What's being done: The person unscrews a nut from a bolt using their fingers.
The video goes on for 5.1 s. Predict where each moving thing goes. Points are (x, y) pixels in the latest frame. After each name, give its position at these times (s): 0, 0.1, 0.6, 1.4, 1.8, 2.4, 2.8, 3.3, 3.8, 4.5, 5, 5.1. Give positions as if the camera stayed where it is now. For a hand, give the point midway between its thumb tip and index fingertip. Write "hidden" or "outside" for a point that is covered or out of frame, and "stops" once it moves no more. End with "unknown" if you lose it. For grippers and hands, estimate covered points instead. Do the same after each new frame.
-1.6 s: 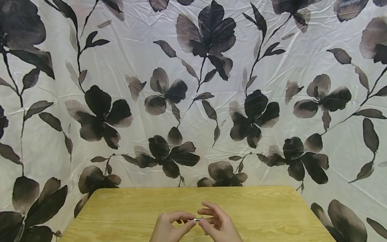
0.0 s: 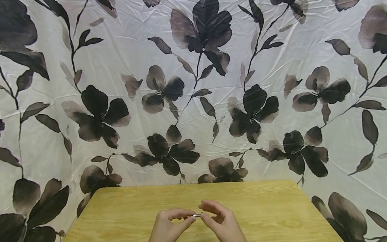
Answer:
right hand: (196, 204) (198, 202) (196, 211) (194, 214) stops

